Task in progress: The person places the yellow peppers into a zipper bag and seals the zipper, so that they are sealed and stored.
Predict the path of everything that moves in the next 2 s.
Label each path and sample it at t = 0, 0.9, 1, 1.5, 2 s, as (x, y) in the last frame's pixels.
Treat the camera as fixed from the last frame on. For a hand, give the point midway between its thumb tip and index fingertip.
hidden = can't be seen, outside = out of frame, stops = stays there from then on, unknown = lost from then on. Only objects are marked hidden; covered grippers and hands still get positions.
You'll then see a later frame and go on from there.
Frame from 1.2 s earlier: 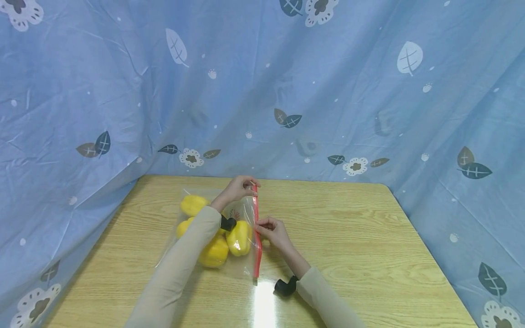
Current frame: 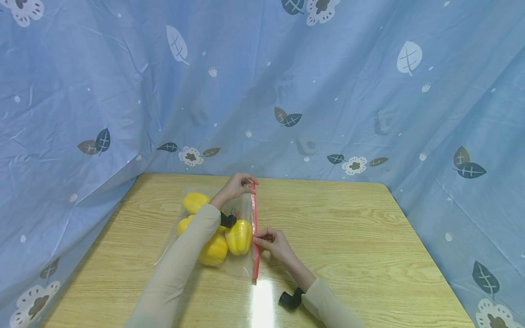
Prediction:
right hand: (255, 241) (256, 262) (256, 264) (258, 268) (261, 267)

